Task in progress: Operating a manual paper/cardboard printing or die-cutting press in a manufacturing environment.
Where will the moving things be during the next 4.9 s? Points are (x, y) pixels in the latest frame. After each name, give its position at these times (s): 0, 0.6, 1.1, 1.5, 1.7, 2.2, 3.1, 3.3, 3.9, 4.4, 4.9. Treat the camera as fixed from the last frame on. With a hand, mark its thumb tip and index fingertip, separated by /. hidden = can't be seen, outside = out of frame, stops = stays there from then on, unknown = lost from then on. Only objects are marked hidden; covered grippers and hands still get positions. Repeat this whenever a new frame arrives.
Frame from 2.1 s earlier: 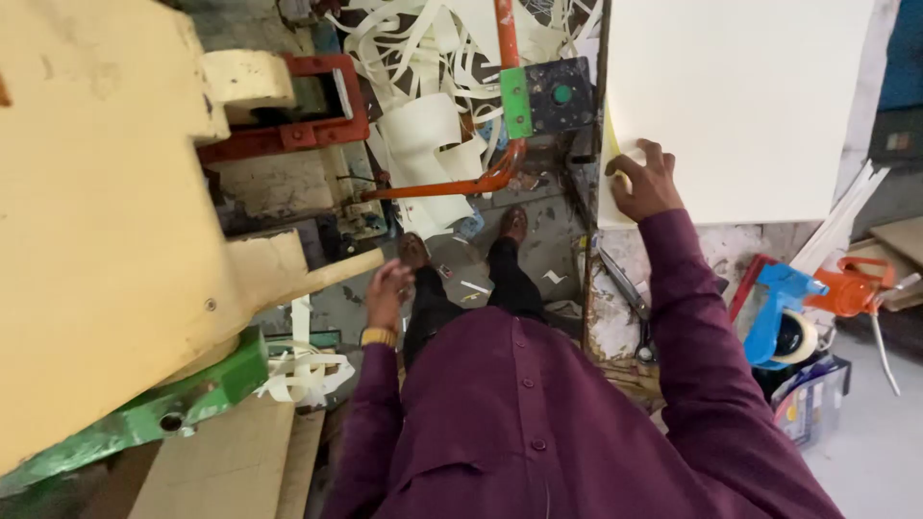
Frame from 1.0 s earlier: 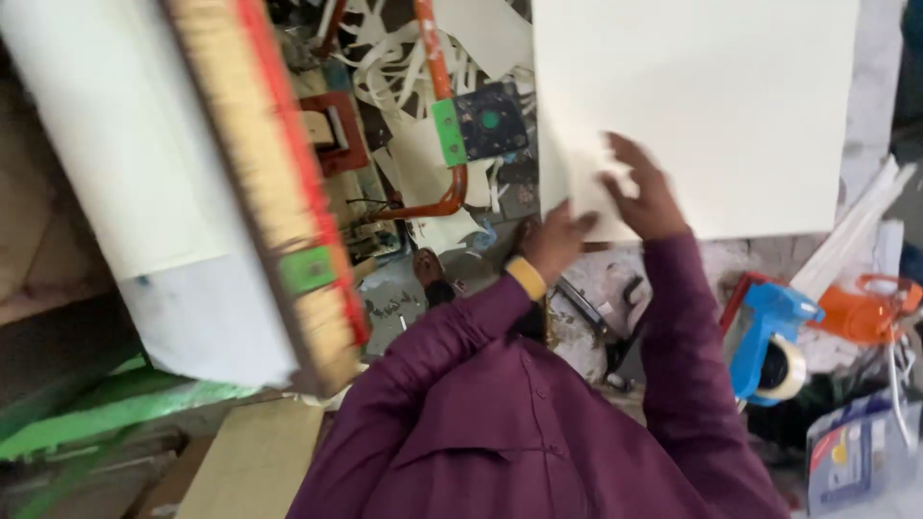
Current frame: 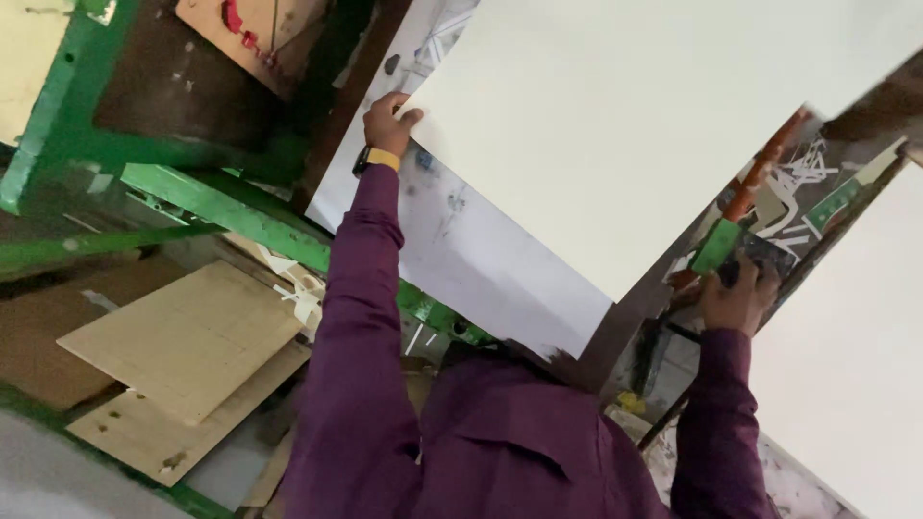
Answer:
cream paper sheet: (620, 101) (560, 80) hidden hidden hidden hidden hidden hidden hidden hidden hidden
cream paper sheet: (858, 360) (858, 360) (858, 360) (858, 360) (858, 360) (902, 401) (634, 136) (617, 103) (557, 75) stops
left hand: (421, 108)/(411, 94) (362, 93)/(340, 68) (632, 377)/(645, 371) (648, 337)/(652, 337) (681, 358)/(683, 358) (733, 402)/(740, 401) (445, 126)/(447, 106) (414, 118)/(408, 96) (375, 121)/(351, 93) (609, 426)/(633, 411) (650, 341)/(655, 339)
right hand: (712, 274)/(743, 258) (750, 350)/(789, 344) (752, 382)/(774, 378) (745, 391)/(758, 378) (730, 388)/(748, 377) (758, 394)/(767, 380) (752, 347)/(758, 338) (716, 294)/(746, 273) (754, 336)/(774, 330) (755, 392)/(773, 386) (752, 392)/(763, 372)

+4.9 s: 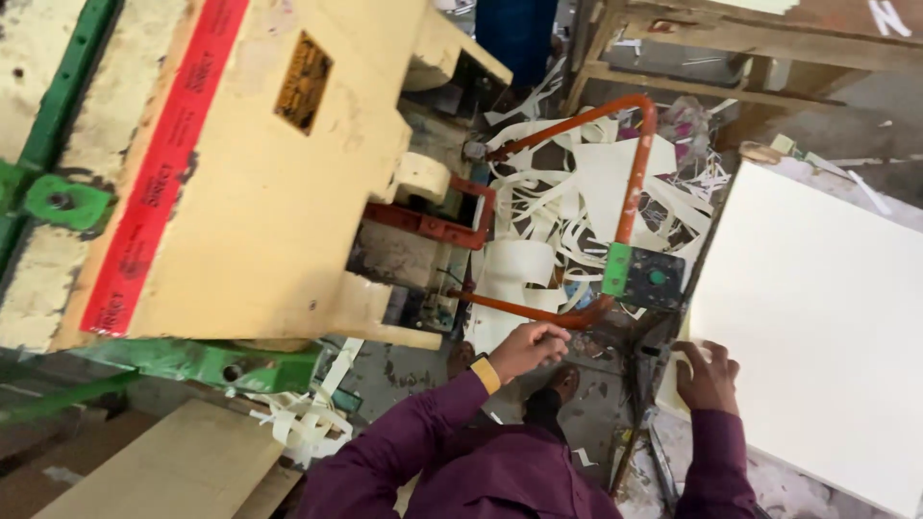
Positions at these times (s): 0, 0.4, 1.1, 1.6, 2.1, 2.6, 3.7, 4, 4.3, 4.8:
cream paper sheet: (815, 346) (815, 346) (805, 333) (518, 135) (445, 110) outside stops
cream paper sheet: hidden hidden hidden (778, 264) (778, 264) (778, 264) (778, 264) (778, 264) (778, 264) (808, 316)
left hand: (559, 340)/(567, 338) (622, 372)/(628, 373) (653, 326)/(661, 304) (342, 233)/(348, 197) (313, 190)/(292, 180) (261, 216)/(257, 213) (579, 353)/(585, 352) (593, 352)/(597, 351) (589, 350)/(593, 353) (683, 374)/(686, 346)
right hand: (674, 364)/(676, 343) (665, 369)/(661, 353) (773, 396)/(789, 383) (650, 310)/(662, 292) (600, 259)/(613, 240) (629, 281)/(643, 259) (655, 353)/(670, 341) (650, 348)/(659, 340) (613, 347)/(616, 327) (772, 383)/(794, 368)

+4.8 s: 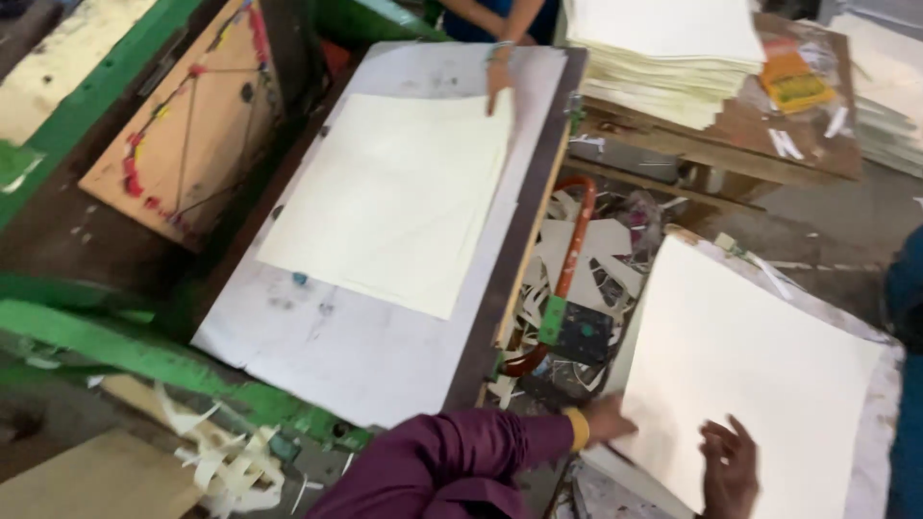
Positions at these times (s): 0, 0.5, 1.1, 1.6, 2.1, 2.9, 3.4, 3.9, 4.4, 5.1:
cream paper sheet: (750, 382) (463, 216) (453, 200) (385, 185) (385, 185) (385, 185) (385, 185) (385, 185) (385, 185) hidden
cream paper sheet: hidden (730, 372) (730, 372) (730, 372) (730, 372) (730, 372) (720, 392) (653, 360) (448, 158) (372, 184)
left hand: (636, 429)/(639, 403) (325, 229)/(331, 209) (293, 247)/(280, 241) (200, 296)/(205, 279) (419, 334)/(428, 334) (580, 386)/(583, 390) (619, 416)/(610, 433) (537, 320)/(550, 312) (290, 220)/(288, 213) (164, 332)/(176, 330)
right hand: (711, 433)/(731, 420) (617, 376)/(620, 372) (559, 325)/(568, 308) (613, 362)/(628, 343) (630, 408)/(638, 389) (605, 413)/(614, 399) (619, 409)/(623, 388) (679, 432)/(703, 415) (482, 213)/(491, 187) (608, 380)/(631, 366)

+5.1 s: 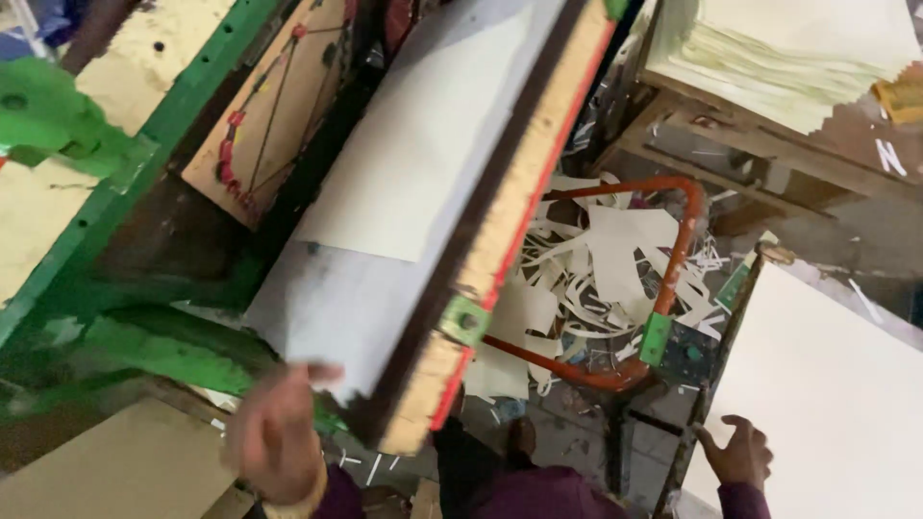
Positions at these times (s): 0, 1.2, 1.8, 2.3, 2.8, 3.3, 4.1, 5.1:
cream paper sheet: (822, 404) (822, 404) outside (706, 370) (494, 206) (481, 178) stops
cream paper sheet: hidden hidden hidden (806, 392) (806, 392) (806, 392) (806, 392) (818, 475)
left hand: (301, 388)/(313, 386) (659, 450)/(658, 451) (712, 495)/(711, 492) (535, 341)/(542, 310) (351, 236)/(337, 225) (350, 266)/(342, 242) (610, 443)/(613, 442) (656, 510)/(658, 497)
right hand: (700, 432)/(728, 421) (693, 469)/(699, 458) (767, 492)/(768, 471) unknown

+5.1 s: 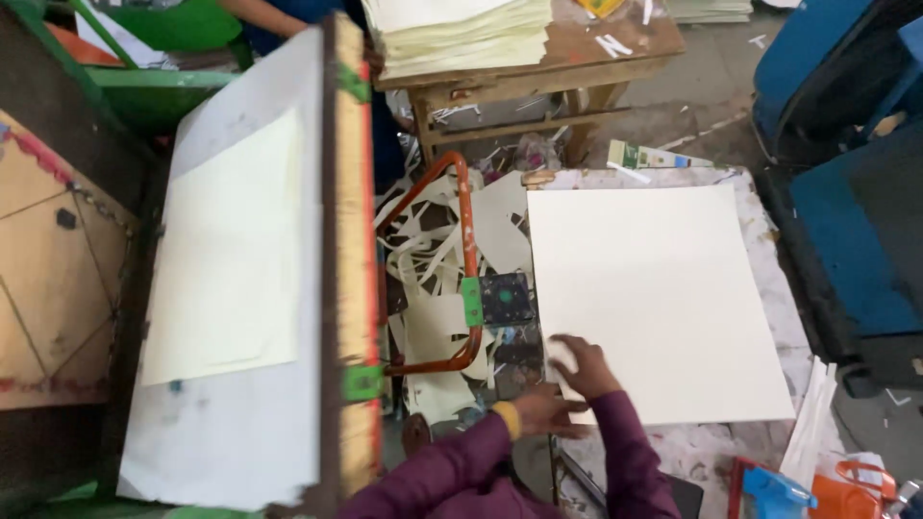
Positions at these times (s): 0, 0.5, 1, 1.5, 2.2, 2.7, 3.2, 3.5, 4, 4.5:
cream paper sheet: (656, 303) (507, 296) (216, 269) (175, 286) stops
cream paper sheet: hidden (660, 265) (660, 265) (660, 265) (660, 265) (660, 265) (660, 265) (641, 296) (542, 297) (298, 258)
left hand: (579, 419)/(581, 406) (407, 342)/(410, 313) (181, 374)/(176, 369) (160, 394)/(139, 390) (425, 432)/(436, 421) (465, 396)/(474, 391) (492, 391)/(500, 389) (545, 404)/(550, 404) (435, 349)/(439, 323) (128, 389)/(131, 369)
right hand: (560, 366)/(557, 343) (607, 367)/(623, 347) (364, 279)/(358, 260) (501, 314)/(505, 305) (577, 366)/(564, 347) (557, 374)/(556, 354) (546, 381)/(538, 365) (541, 381)/(536, 357) (597, 385)/(608, 365) (386, 312)/(381, 287)

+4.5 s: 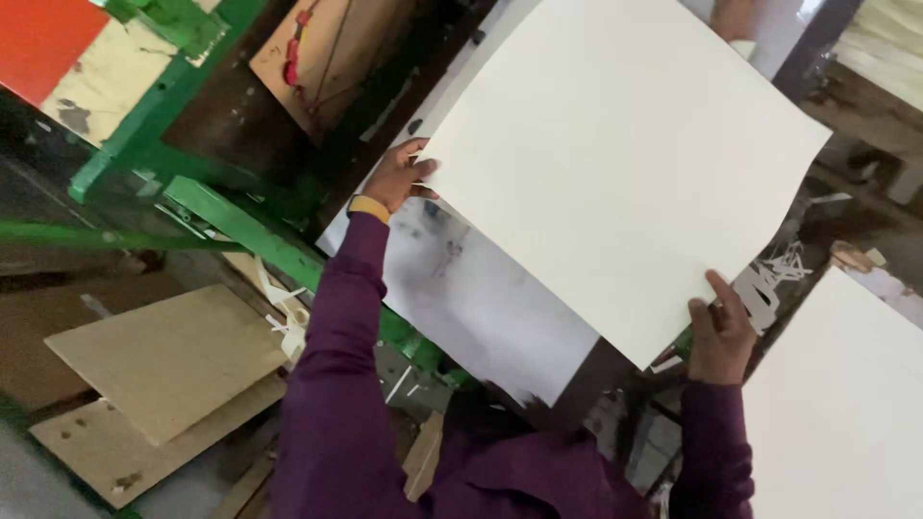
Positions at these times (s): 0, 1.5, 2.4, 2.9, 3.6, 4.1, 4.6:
cream paper sheet: (620, 166) hidden hidden (576, 143) stops
cream paper sheet: (844, 404) (844, 404) outside (819, 329) (536, 159) (631, 97) (631, 97)
left hand: (440, 165)/(443, 145) (642, 398)/(645, 400) (727, 474)/(722, 463) (646, 274)/(666, 238) (418, 180)/(406, 174) (579, 360)/(621, 350) (579, 418)/(595, 388)
right hand: (694, 305)/(709, 279) (722, 461)/(729, 449) (806, 509)/(822, 495) (754, 449)/(783, 438) (685, 303)/(693, 288) (705, 450)/(733, 443) (707, 448)/(715, 431)

